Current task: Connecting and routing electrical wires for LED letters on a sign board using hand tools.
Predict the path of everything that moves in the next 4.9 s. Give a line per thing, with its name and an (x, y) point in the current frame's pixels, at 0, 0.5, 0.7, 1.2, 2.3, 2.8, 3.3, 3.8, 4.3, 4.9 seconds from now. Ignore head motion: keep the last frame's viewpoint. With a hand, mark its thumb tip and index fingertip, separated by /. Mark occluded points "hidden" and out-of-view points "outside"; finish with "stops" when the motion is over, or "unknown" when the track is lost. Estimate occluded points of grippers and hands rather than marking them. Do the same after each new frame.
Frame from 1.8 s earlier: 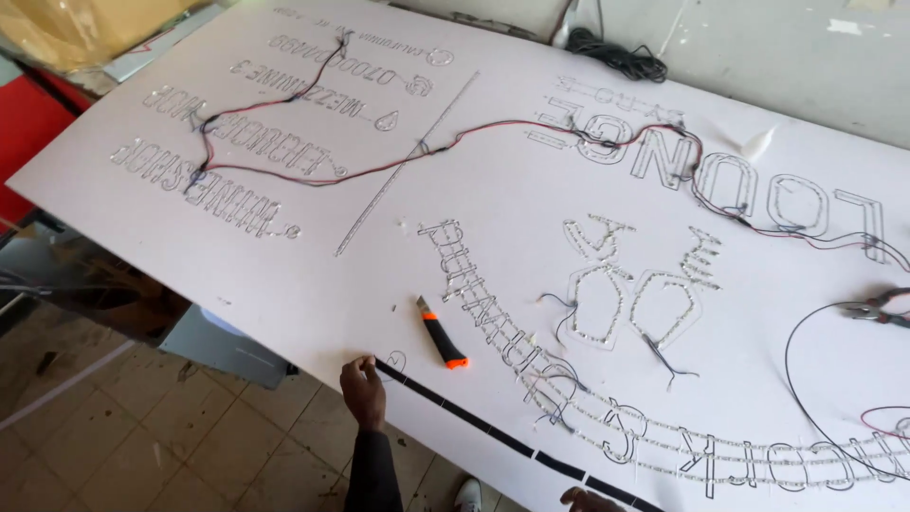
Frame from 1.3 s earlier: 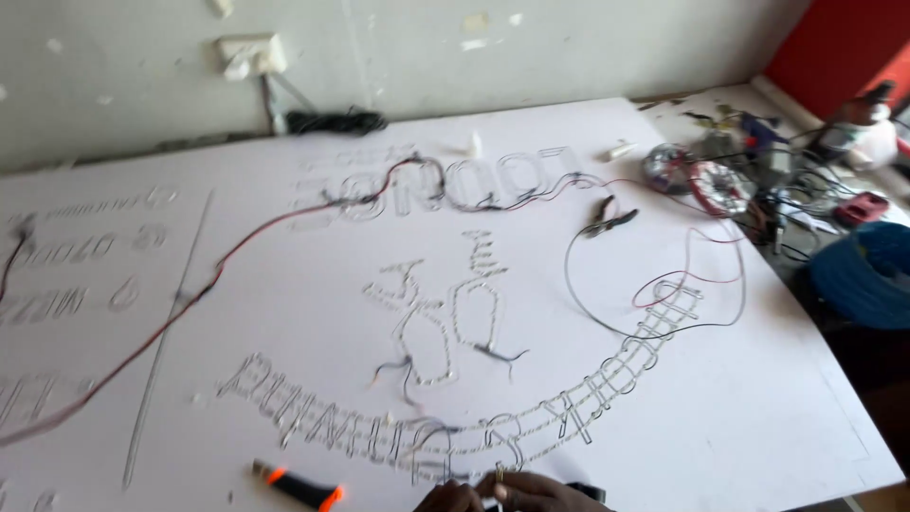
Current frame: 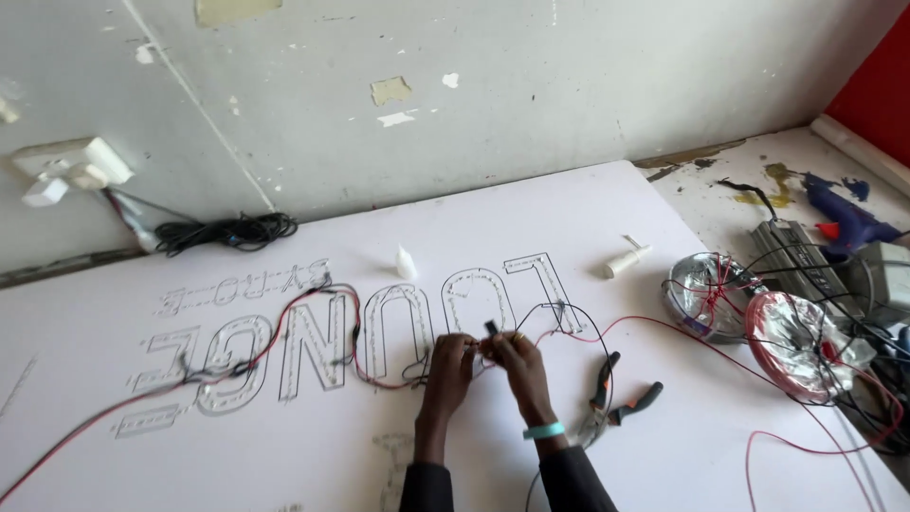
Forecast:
black electrical tape piece: (492, 329) (486, 341) (481, 343) (479, 348) (492, 343) (493, 346) (487, 348) (501, 338) (492, 349) (505, 340)
black wire: (509, 333) (485, 344) (481, 346) (484, 348) (495, 347) (492, 348) (491, 349) (504, 341) (495, 348) (510, 341)
left hand: (474, 347)/(477, 349) (468, 346)/(471, 337) (469, 348)/(471, 334) (471, 350)/(476, 349) (482, 355)/(483, 351) (479, 364)/(492, 350) (479, 350)/(493, 353) (489, 354)/(501, 336) (480, 351)/(494, 353) (495, 353)/(501, 343)
right hand: (493, 338)/(487, 344) (488, 348)/(488, 346) (485, 353)/(481, 351) (486, 356)/(481, 359) (491, 335)/(492, 334) (490, 333)/(486, 327) (494, 347)/(491, 348) (496, 330)/(501, 328) (505, 349)/(491, 342) (501, 334)/(506, 333)

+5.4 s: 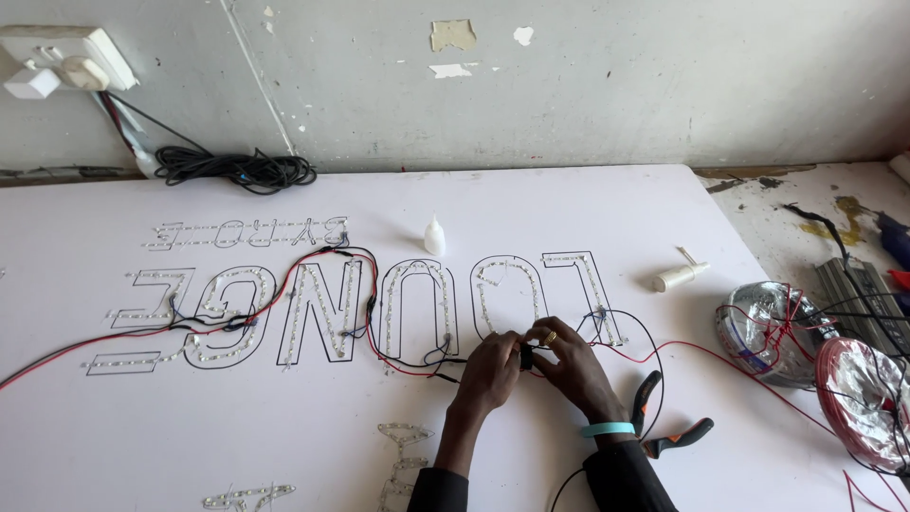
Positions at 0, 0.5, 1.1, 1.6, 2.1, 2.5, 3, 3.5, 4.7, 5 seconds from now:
black electrical tape piece: (525, 356) (538, 342) (522, 345) (531, 350) (525, 348) (526, 347) (524, 351) hidden hidden hidden
left hand: (514, 345)/(526, 348) (526, 354)/(535, 339) (513, 350)/(523, 351) (526, 354)/(535, 348) (510, 356)/(523, 348) (518, 362)/(526, 339) (522, 353)/(523, 348) (508, 356)/(515, 350) outside outside
right hand: (532, 356)/(525, 340) (532, 336)/(534, 336) (533, 354)/(528, 344) (534, 346)/(533, 328) (533, 358)/(531, 350) (524, 348)/(534, 356) (528, 362)/(533, 362) (506, 403)/(492, 386) outside outside

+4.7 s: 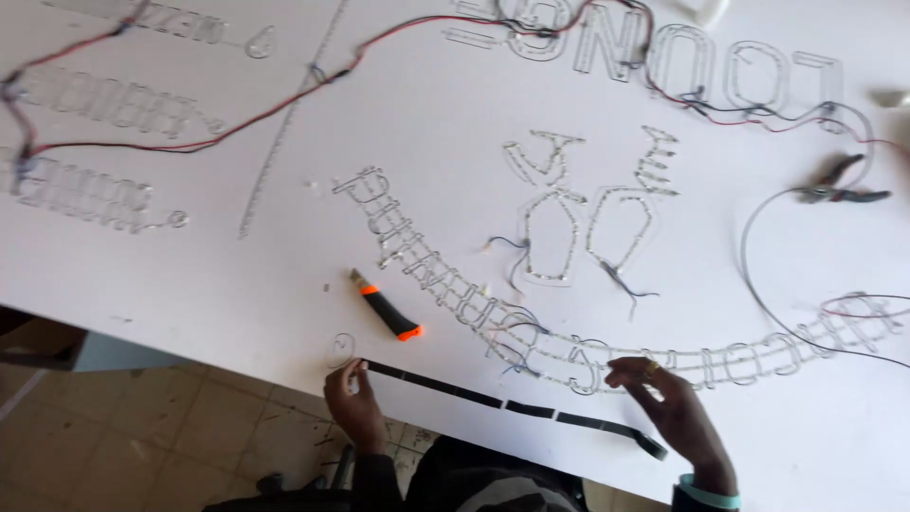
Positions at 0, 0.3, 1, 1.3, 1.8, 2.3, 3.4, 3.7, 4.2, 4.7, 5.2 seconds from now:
black electrical tape piece: (529, 410) (529, 410) (529, 410) (529, 410) (594, 398) (743, 230) (747, 106) (744, 105) (761, 111) stops
red wire: (754, 121) (754, 121) (754, 121) (754, 121) (754, 121) (754, 121) (720, 127) (718, 125) (733, 121) (740, 126) (729, 132)
left hand: (360, 365)/(356, 359) (374, 368)/(369, 367) (499, 414)/(474, 409) (476, 404)/(468, 407) (586, 393)/(569, 395) (720, 208)/(702, 225) (748, 101)/(750, 89) (746, 103)/(756, 96) (749, 98)/(757, 101) (750, 109)/(759, 110) (748, 124)/(762, 120)
right hand: (623, 381)/(611, 381) (619, 391)/(606, 389) (586, 416)/(582, 408) (575, 408)/(572, 398) (616, 388)/(584, 373) (753, 231)/(738, 243) (750, 105)/(741, 111) (748, 106)/(738, 114) (778, 98)/(757, 128) (766, 103)/(765, 105) (762, 109)/(761, 111)

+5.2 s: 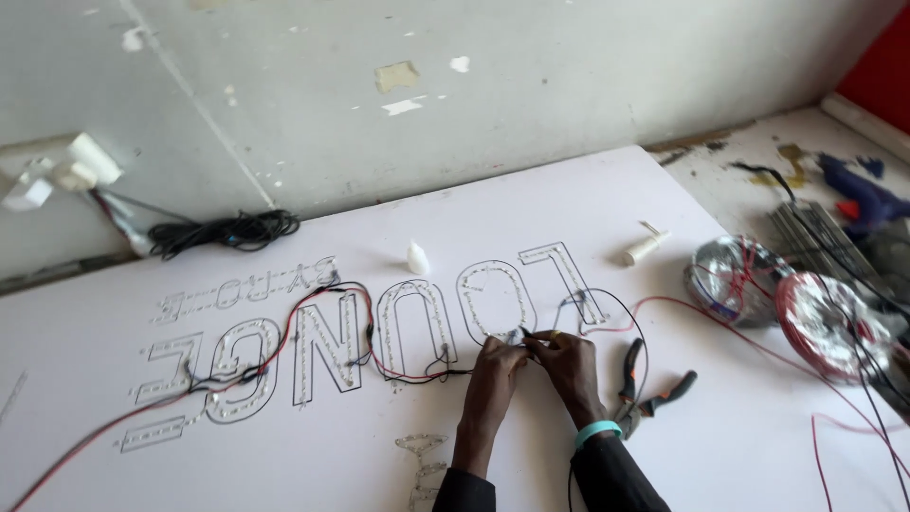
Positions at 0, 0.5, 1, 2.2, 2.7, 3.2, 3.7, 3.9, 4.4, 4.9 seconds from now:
black electrical tape piece: (528, 338) (528, 360) (543, 337) (540, 346) (530, 357) (540, 349) (527, 363) (526, 361) (533, 348) (531, 354)
left hand: (523, 362)/(533, 353) (515, 360)/(536, 350) (526, 360)/(532, 342) (528, 365)/(537, 348) (509, 369)/(531, 363) (524, 365)/(532, 345) (515, 372)/(527, 364) (506, 371)/(526, 358) (515, 360)/(532, 340) (521, 361)/(530, 343)
right hand: (526, 341)/(528, 338) (535, 364)/(526, 348) (542, 341)/(549, 351) (543, 345)/(545, 347) (548, 375)/(537, 354) (537, 349)/(545, 360) (549, 368)/(544, 353) (543, 369)/(529, 352) (536, 351)/(544, 357) (543, 348)/(537, 354)

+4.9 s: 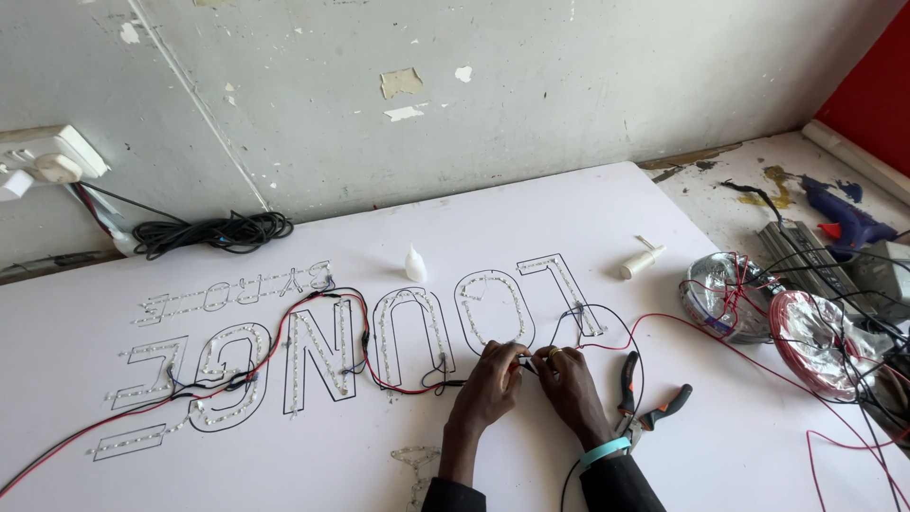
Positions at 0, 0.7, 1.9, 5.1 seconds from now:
black electrical tape piece: (528, 364) (525, 366) hidden (449, 402)
red wire: (526, 363) (525, 364) (468, 403) (468, 403)
left hand: (518, 371)/(527, 353) (516, 362)/(524, 366) outside outside
right hand: (539, 358)/(532, 364) (524, 379)/(529, 381) outside outside

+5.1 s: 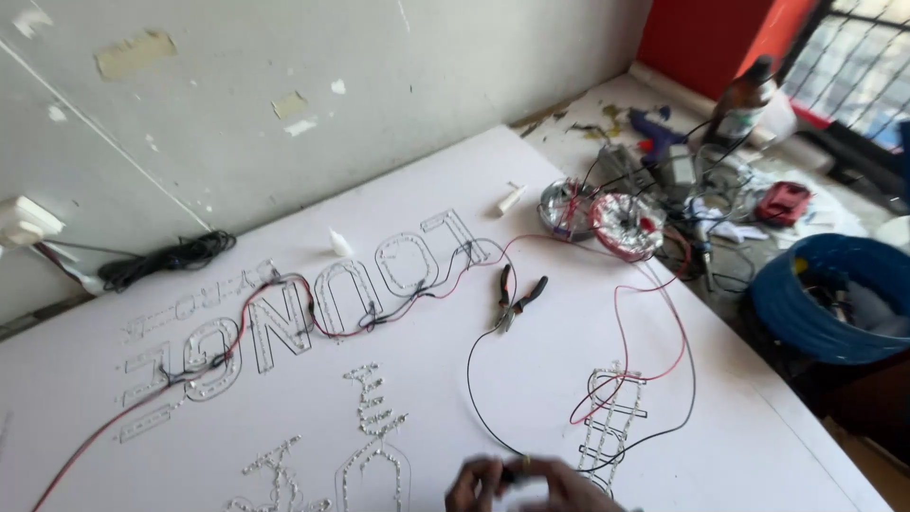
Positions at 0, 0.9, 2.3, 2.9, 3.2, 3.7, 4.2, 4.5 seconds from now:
black electrical tape piece: (508, 474) (449, 253) (457, 252) (452, 255) (455, 254) (462, 234) (470, 251) (466, 249)
black wire: (424, 287) (446, 246) (442, 248) (438, 242) (438, 244) (455, 241) stops
left hand: (494, 452)/(496, 456) (442, 251)/(444, 254) (452, 251)/(453, 245) (456, 252)/(459, 242) (457, 247)/(460, 244) (465, 251)/(463, 244) (463, 254)/(468, 252) (457, 250)/(466, 249)
right hand: (500, 479)/(495, 470) (449, 254)/(452, 259) (456, 251)/(463, 256) (467, 237)/(469, 234) (457, 250)/(455, 242) (462, 237)/(469, 241) (463, 242)/(464, 236) (474, 250)/(462, 239)

